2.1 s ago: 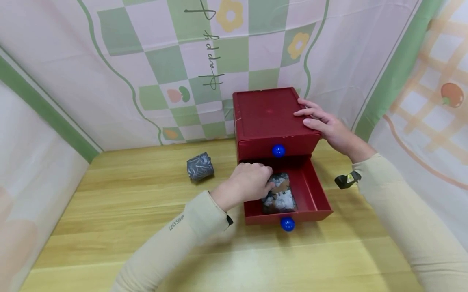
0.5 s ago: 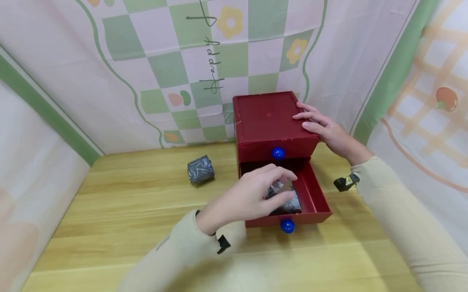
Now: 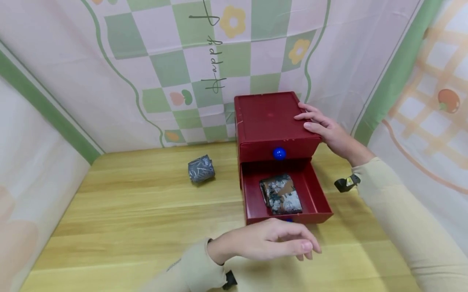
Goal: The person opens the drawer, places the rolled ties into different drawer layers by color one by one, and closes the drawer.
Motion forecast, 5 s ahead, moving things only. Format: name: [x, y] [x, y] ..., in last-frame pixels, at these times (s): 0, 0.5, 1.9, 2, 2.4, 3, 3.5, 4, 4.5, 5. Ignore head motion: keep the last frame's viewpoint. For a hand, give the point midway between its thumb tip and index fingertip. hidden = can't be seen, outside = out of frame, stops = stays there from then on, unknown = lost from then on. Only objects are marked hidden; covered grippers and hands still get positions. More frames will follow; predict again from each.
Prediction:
brown and grey floral rolled tie: [282, 195] [282, 195] [282, 195] [282, 195] [282, 195] [281, 192] [278, 182] [277, 177] [277, 175] [275, 171]
red drawer with blue knob: [286, 197] [286, 197] [286, 197] [286, 197] [286, 197] [286, 195] [283, 188] [282, 184] [281, 182] [280, 180]
left hand: [322, 249] [323, 250] [319, 238] [319, 238] [317, 232] [313, 237] [306, 219] [302, 211] [302, 205] [302, 200]

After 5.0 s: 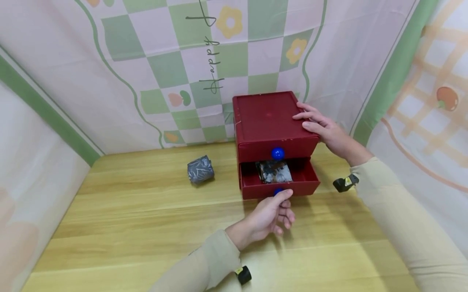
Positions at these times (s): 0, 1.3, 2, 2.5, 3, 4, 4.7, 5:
red drawer with blue knob: [279, 180] [275, 172] [274, 170] stops
left hand: [300, 200] [294, 183] [292, 180] [291, 177] [290, 176] [297, 200] [283, 198] [283, 196]

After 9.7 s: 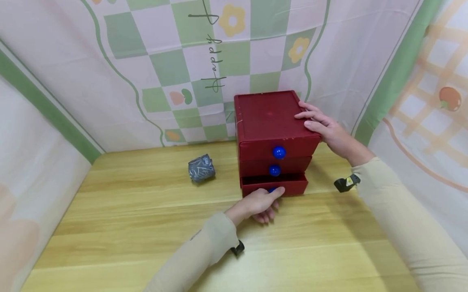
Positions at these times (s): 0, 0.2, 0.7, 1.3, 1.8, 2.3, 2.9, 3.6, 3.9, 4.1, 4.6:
red drawer with blue knob: [274, 185] [275, 187] [275, 189] [276, 192] [277, 195] [279, 199] [280, 201] stops
left hand: [291, 200] [291, 203] [292, 209] [292, 215] [293, 224] [296, 230] [299, 236] [299, 241] [299, 244] stops

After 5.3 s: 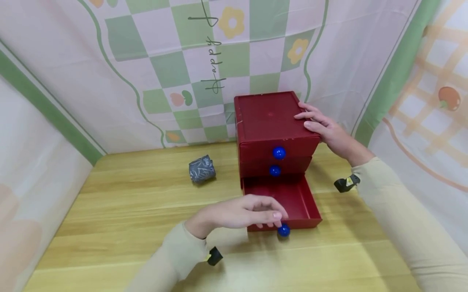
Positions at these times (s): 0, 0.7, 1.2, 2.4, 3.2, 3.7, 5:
left hand: [291, 218] [233, 141] [190, 118] [202, 157] [212, 163] [214, 163] [219, 168]

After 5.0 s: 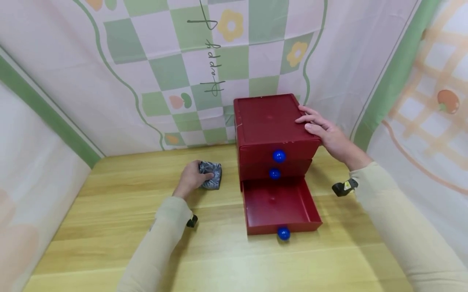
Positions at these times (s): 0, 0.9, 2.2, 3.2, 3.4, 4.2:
grey patterned rolled tie: [210, 175] [217, 176] [234, 186] [261, 199] [264, 200] [273, 201]
left hand: [218, 170] [226, 169] [242, 176] [269, 190] [272, 191] [280, 188]

